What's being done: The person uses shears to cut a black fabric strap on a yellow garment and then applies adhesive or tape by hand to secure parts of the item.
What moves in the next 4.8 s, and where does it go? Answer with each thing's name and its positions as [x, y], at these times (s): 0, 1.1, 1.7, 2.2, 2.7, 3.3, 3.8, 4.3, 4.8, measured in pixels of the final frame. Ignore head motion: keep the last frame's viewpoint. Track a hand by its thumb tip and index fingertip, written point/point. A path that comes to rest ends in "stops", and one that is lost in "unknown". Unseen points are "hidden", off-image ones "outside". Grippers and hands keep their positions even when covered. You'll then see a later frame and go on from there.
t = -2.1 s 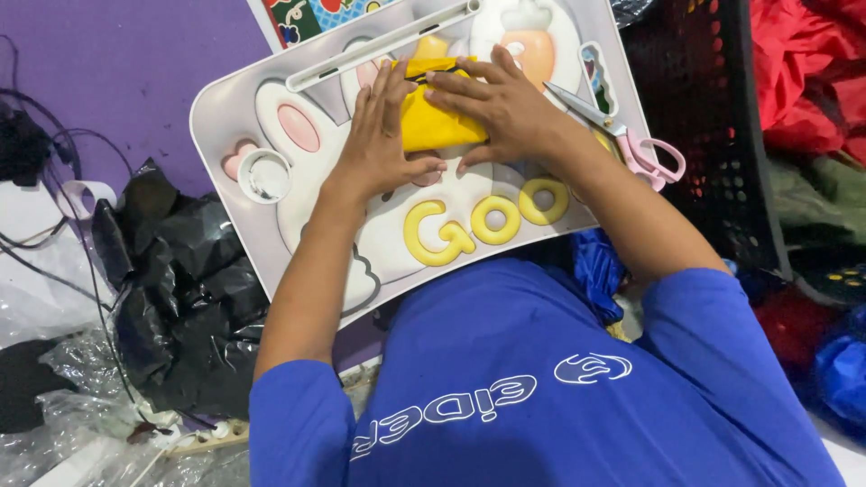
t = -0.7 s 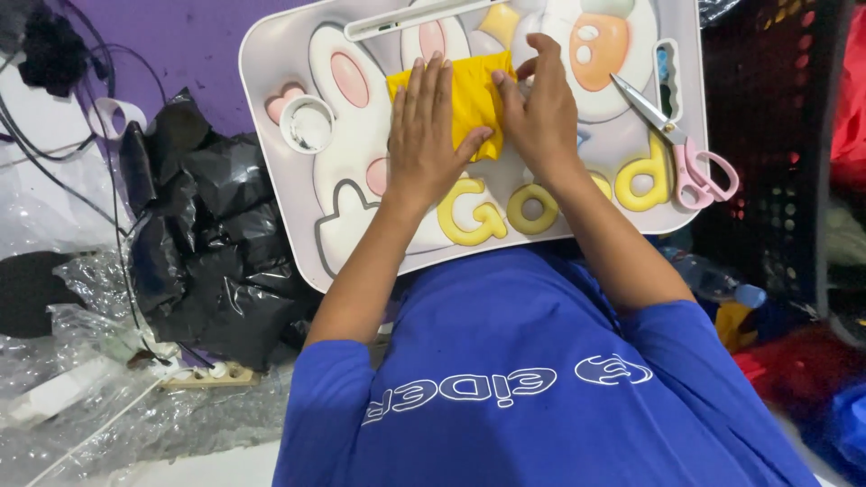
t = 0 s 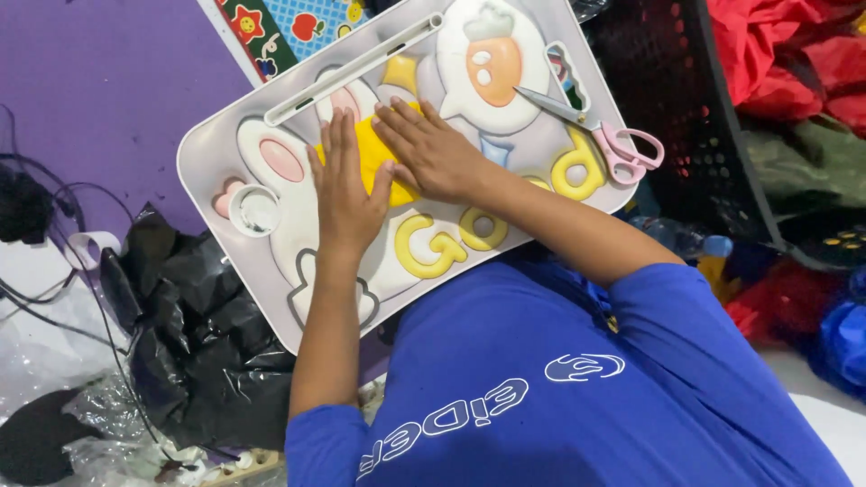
folded yellow fabric cover: [372, 162] [388, 141] [391, 132] [390, 147] [413, 206] [431, 198] [425, 201] [415, 191] [501, 144]
clear plastic bag: hidden hidden hidden hidden [370, 14] [424, 146] [365, 173] [324, 183] [378, 166]
left hand: [396, 164]/[353, 110] [421, 141]/[396, 100] [423, 138]/[397, 100] [424, 148]/[401, 127] [443, 201]/[422, 184] [390, 194]/[403, 175] [360, 206]/[348, 163] [327, 221]/[323, 176] [359, 207]/[358, 182]
right hand: [386, 171]/[372, 124] outside outside unknown

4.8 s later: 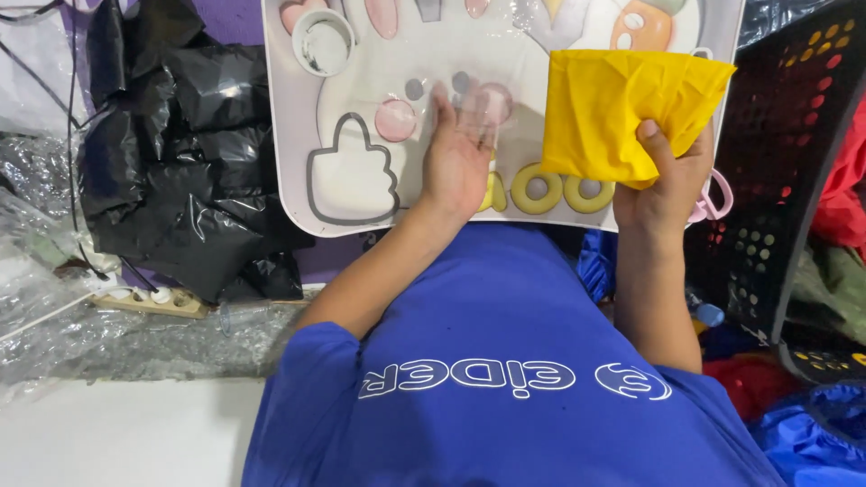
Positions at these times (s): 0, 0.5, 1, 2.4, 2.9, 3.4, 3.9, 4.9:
folded yellow fabric cover: [626, 114] [627, 132] [638, 141] [580, 97] [540, 110] [540, 84] [544, 80] [533, 56]
clear plastic bag: [476, 74] [494, 96] [525, 98] [563, 61] [534, 64] [536, 52] stops
left hand: [440, 103]/[441, 80] [459, 121]/[464, 90] [515, 63]/[519, 57] [588, 115]/[602, 73] [529, 111]/[484, 47] [531, 100]/[472, 21] [542, 113]/[475, 38] [563, 156]/[539, 86]
right hand: [645, 121]/[671, 95] [646, 138]/[673, 112] [654, 158]/[714, 128] [585, 108]/[605, 88] [584, 104]/[601, 97] [568, 116]/[583, 99] [562, 111]/[575, 98] [587, 107]/[570, 69]

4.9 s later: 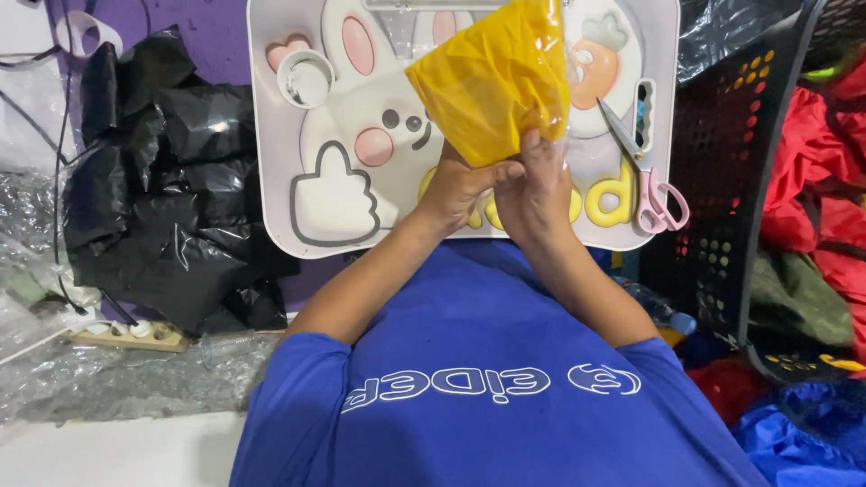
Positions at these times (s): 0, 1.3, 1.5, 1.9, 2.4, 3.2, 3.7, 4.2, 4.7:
folded yellow fabric cover: [495, 81] [514, 115] [486, 153] [466, 148] [439, 138] [471, 161] [478, 151] stops
clear plastic bag: [498, 81] [527, 125] [503, 152] [487, 156] [484, 138] [471, 131] [475, 125] [469, 123] [468, 123]
left hand: [529, 171]/[505, 110] [417, 127]/[390, 65] [459, 164]/[454, 88] [468, 156]/[466, 124] [431, 130]/[426, 112] [382, 122]/[399, 115] [402, 99]/[406, 105] [420, 89]/[417, 93] [421, 82]/[422, 88]
right hand: [541, 121]/[526, 90] [566, 135]/[565, 117] [525, 171]/[516, 141] [501, 173]/[495, 148] [585, 134]/[567, 126] [490, 140]/[502, 106] [534, 96]/[535, 111] [449, 180]/[441, 130] [465, 185]/[460, 130]

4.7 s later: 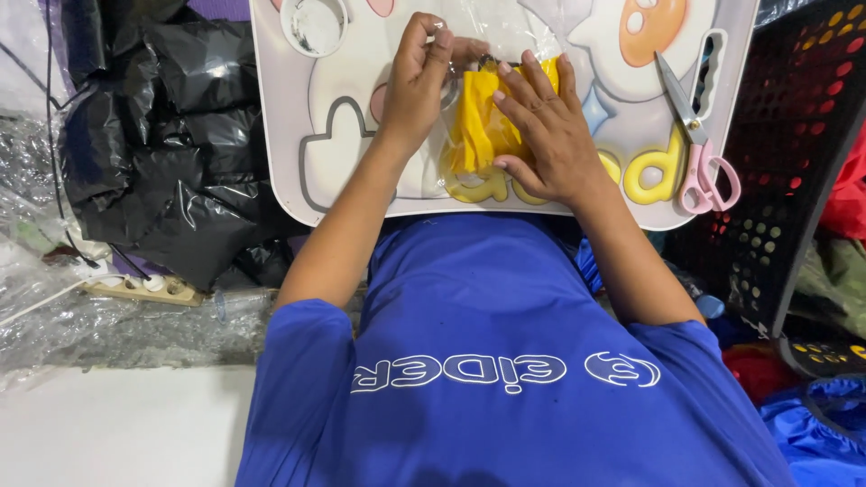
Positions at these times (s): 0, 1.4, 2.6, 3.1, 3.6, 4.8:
clear plastic bag: [502, 88] [494, 86] [493, 81] [486, 73] [482, 63] [494, 71]
left hand: [449, 34]/[449, 41] [470, 82]/[473, 45] [498, 139]/[493, 71] [502, 142]/[491, 82] [500, 140]/[491, 71] [464, 192]/[488, 83]
right hand: [495, 162]/[493, 96] [468, 149]/[466, 84] [515, 95]/[512, 47] unknown

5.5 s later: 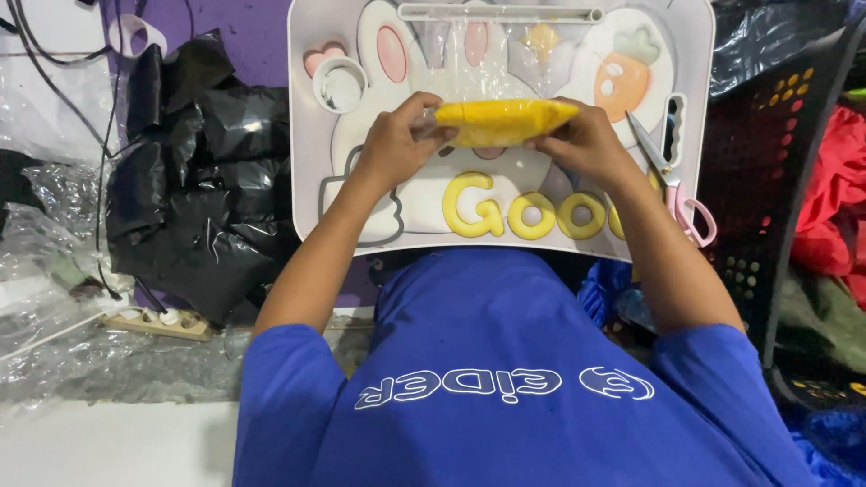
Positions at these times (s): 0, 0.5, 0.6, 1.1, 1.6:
folded yellow fabric cover: [501, 122] [491, 82] [490, 82] [488, 83] [481, 85]
clear plastic bag: [497, 100] [490, 72] [490, 74] [487, 76] [480, 78]
left hand: [452, 137]/[445, 111] [445, 75]/[432, 95] [445, 69]/[430, 92] [426, 69]/[430, 85] [417, 70]/[424, 90]
right hand: [527, 145]/[528, 113] [524, 90]/[539, 95] [521, 86]/[537, 95] [542, 78]/[540, 89] [538, 64]/[546, 63]

